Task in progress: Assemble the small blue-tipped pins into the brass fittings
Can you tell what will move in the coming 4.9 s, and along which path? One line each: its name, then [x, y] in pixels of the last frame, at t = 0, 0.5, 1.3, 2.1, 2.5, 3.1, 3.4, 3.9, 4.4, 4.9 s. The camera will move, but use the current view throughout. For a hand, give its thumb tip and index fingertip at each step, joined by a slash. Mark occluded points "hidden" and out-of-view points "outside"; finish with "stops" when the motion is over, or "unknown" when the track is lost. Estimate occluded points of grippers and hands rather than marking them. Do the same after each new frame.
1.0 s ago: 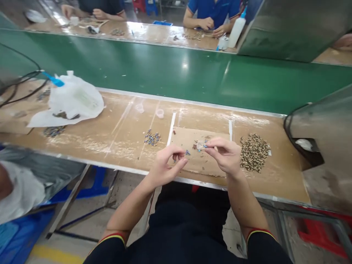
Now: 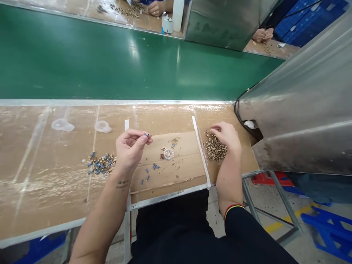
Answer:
small blue pin: [148, 136] [147, 133] [146, 129] [156, 137] [169, 145] [170, 146] [170, 146] [158, 141] [153, 139] [152, 135]
thin wooden toothpick: hidden hidden [172, 155] [175, 143] [179, 143] [177, 144] [177, 144] [171, 153] hidden hidden
left hand: [148, 137]/[143, 136] [148, 133]/[145, 133] [147, 129]/[142, 131] [160, 139]/[154, 139] [169, 146]/[168, 147] [170, 147]/[169, 147] [170, 147]/[169, 148] [161, 144]/[156, 143] [156, 141]/[151, 138] [155, 138]/[150, 135]
right hand: [212, 129]/[211, 128] [173, 158]/[171, 155] [173, 156]/[172, 156] [179, 142]/[180, 143] [184, 141]/[186, 142] [181, 142]/[183, 143] [181, 142]/[182, 143] [172, 153]/[173, 154] [212, 122]/[211, 125] [205, 130]/[205, 130]

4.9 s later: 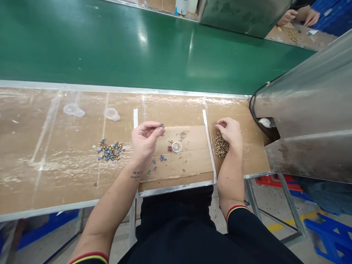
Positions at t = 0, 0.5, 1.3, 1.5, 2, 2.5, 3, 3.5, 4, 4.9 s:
small blue pin: [162, 125] [180, 138] [180, 140] [179, 140] [178, 142] [179, 137] [181, 142] [181, 143] [179, 139] hidden
small brass fitting: hidden [185, 136] [184, 138] [183, 138] [181, 141] [182, 137] [183, 141] [183, 143] [181, 138] hidden
left hand: [165, 129]/[160, 126] [182, 141]/[179, 140] [180, 141]/[180, 141] [180, 141]/[179, 141] [179, 144]/[176, 147] [179, 138]/[177, 138] [182, 143]/[183, 143] [182, 144]/[184, 145] [178, 140]/[181, 140] [154, 162]/[155, 161]
right hand: [215, 125]/[215, 125] [183, 137]/[182, 136] [182, 140]/[181, 140] [181, 141]/[180, 141] [180, 143]/[180, 143] [185, 138]/[182, 134] [182, 141]/[180, 142] [181, 144]/[179, 144] [182, 139]/[179, 137] [178, 155]/[176, 148]

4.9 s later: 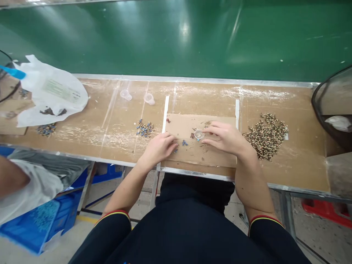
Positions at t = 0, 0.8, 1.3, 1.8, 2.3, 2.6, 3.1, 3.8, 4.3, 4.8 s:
small blue pin: hidden [183, 113] [184, 111] [202, 124] [204, 128] [204, 127] [204, 127] [196, 125] [194, 123] [192, 120]
thin wooden toothpick: hidden [200, 132] [199, 132] [218, 125] [215, 126] [213, 127] [212, 127] [202, 134] hidden hidden
left hand: [176, 145]/[177, 145] [187, 115]/[182, 113] [183, 113]/[185, 110] [200, 127]/[203, 122] [203, 129]/[205, 128] [203, 130]/[203, 128] [203, 130]/[202, 128] [196, 127]/[196, 128] [189, 126]/[188, 124] [195, 124]/[190, 119]
right hand: [199, 141]/[198, 135] [200, 133]/[202, 135] [199, 130]/[202, 134] [229, 120]/[230, 127] [222, 122]/[223, 127] [220, 122]/[220, 127] [218, 123]/[220, 128] [202, 135]/[202, 139] [257, 112]/[256, 112] [267, 117]/[266, 114]

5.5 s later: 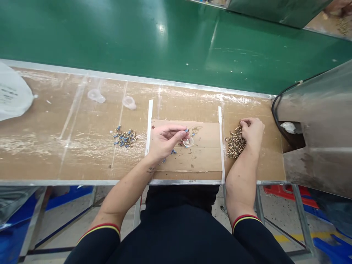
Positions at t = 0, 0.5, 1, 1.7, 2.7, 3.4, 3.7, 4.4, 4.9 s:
small blue pin: [187, 131] [188, 132] [192, 135] [192, 137] [191, 138] [193, 136] [193, 137] [192, 141] [190, 136]
small brass fitting: hidden hidden [204, 131] [195, 134] [193, 136] [196, 136] [196, 137] [194, 140] [193, 136]
left hand: [188, 132]/[187, 130] [189, 134]/[187, 133] [193, 138]/[192, 139] [192, 139]/[190, 137] [189, 138]/[190, 142] [194, 140]/[193, 136] [193, 140]/[193, 138] [191, 140]/[193, 142] [186, 136]/[187, 136]
right hand: [241, 123]/[239, 122] [240, 121]/[239, 119] [203, 133]/[203, 130] [195, 138]/[196, 136] [192, 139]/[194, 137] [197, 135]/[194, 136] [196, 138]/[194, 137] [193, 141]/[190, 140] [196, 138]/[193, 132]

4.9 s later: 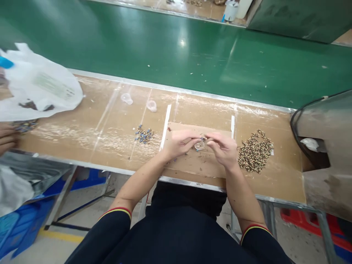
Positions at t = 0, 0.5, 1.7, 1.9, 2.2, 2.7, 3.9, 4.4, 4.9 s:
small blue pin: hidden [171, 163] [196, 133] [195, 133] [195, 134] [198, 138] [200, 139] [197, 136] [197, 134]
left hand: [199, 138]/[200, 138] [137, 129]/[129, 139] [195, 136]/[194, 133] [197, 135]/[195, 133] [197, 136]/[194, 134] [197, 138]/[197, 137] [199, 141]/[198, 140] [198, 139]/[190, 139] [196, 137]/[190, 135]
right hand: [208, 141]/[205, 135] [224, 138]/[218, 138] [203, 149]/[201, 150] [200, 145]/[199, 147] [198, 142]/[197, 145] [217, 138]/[216, 142] [221, 141]/[221, 144] [245, 130]/[241, 130] [253, 134]/[251, 133]

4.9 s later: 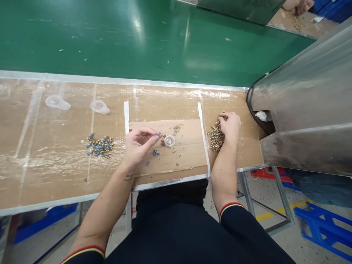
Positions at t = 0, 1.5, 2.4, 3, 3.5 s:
small blue pin: [158, 133] [166, 137] [168, 144] stops
small brass fitting: hidden [170, 136] [170, 144] [169, 139] [170, 139]
left hand: [160, 136]/[155, 134] [166, 139]/[167, 137] [169, 145]/[169, 146] [165, 143]/[166, 143] [170, 146]/[172, 142]
right hand: [219, 118]/[218, 117] [168, 140]/[169, 142] [172, 145]/[168, 152] [174, 150]/[175, 132] [170, 141]/[166, 142]

